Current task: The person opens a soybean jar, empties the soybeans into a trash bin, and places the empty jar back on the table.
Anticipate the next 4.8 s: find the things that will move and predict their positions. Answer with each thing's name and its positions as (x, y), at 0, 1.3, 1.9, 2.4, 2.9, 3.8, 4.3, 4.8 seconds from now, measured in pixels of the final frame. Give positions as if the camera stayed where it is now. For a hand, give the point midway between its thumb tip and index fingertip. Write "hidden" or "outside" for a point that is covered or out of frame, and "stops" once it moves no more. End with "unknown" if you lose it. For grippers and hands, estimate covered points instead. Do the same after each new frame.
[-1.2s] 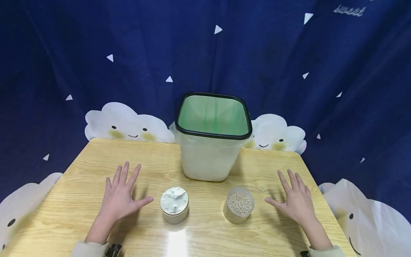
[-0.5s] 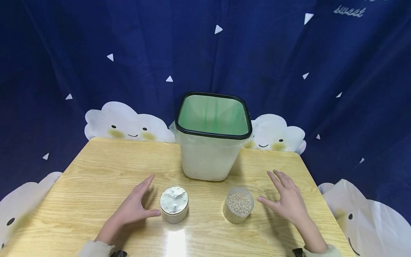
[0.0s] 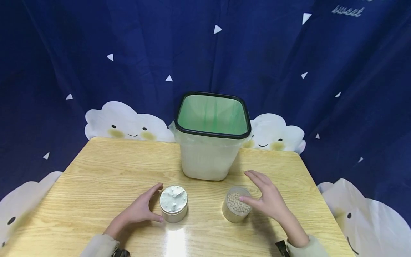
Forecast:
clear plastic jar: (174, 211) (175, 209) (181, 195) (183, 194) (184, 195) (184, 198) stops
gold metal lid: (173, 199) (176, 197) (188, 186) (194, 186) (194, 187) (197, 191) stops
left hand: (165, 201) (178, 203) (187, 193) (190, 193) (193, 194) (193, 197) stops
right hand: (244, 184) (211, 191) (201, 188) (194, 186) (194, 188) (197, 190) stops

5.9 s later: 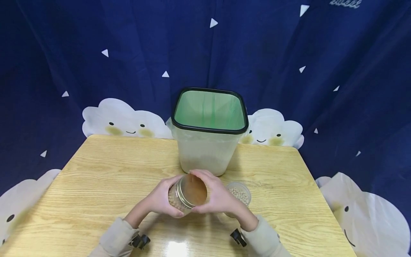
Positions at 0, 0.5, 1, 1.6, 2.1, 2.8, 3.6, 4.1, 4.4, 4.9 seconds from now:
clear plastic jar: (180, 196) (179, 195) (180, 194) (179, 194) (178, 194) (176, 198) (157, 190) stops
gold metal lid: (193, 190) (193, 190) (195, 188) (194, 188) (193, 188) (202, 183) (193, 205) (195, 206) stops
left hand: (189, 195) (189, 196) (190, 194) (189, 194) (188, 195) (182, 197) (160, 190) stops
right hand: (192, 190) (190, 191) (191, 187) (192, 189) (190, 188) (201, 183) (193, 204) (194, 202) (198, 194) (208, 183)

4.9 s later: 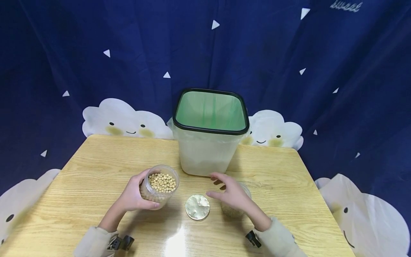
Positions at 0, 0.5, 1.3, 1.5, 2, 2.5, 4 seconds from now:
clear plastic jar: (159, 187) (159, 187) (159, 186) (158, 187) (158, 184) (154, 168) (164, 102)
right hand: (209, 183) (223, 171) (251, 131) (251, 124) (245, 120) stops

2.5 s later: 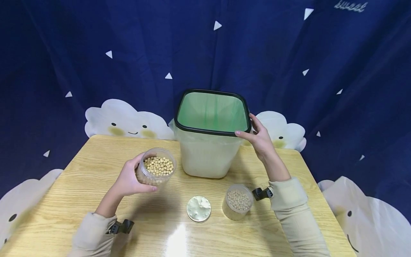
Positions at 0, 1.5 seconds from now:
clear plastic jar: (155, 169) (166, 102)
left hand: (159, 171) (167, 105)

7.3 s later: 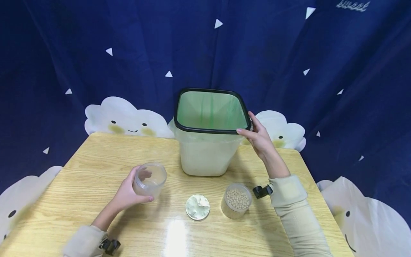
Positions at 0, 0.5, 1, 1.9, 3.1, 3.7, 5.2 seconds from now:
clear plastic jar: (150, 181) (155, 191) (155, 193) stops
left hand: (152, 181) (157, 190) (157, 193) (150, 174) (166, 163) (180, 168) (209, 181)
right hand: (246, 121) (246, 121) (246, 120) (247, 121) (255, 163) (253, 189) (239, 195)

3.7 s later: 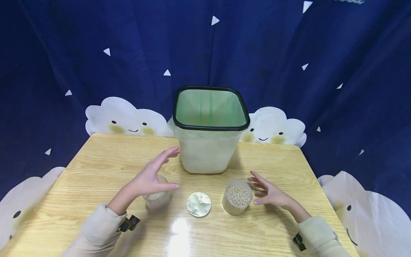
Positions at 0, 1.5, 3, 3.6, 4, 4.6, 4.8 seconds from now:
clear plastic jar of soybeans: (237, 198) (238, 196) (248, 196) (248, 193) (250, 196) stops
left hand: (180, 166) (209, 178) (250, 196) stops
right hand: (254, 185) (240, 192) (248, 195) (247, 193) (250, 195) stops

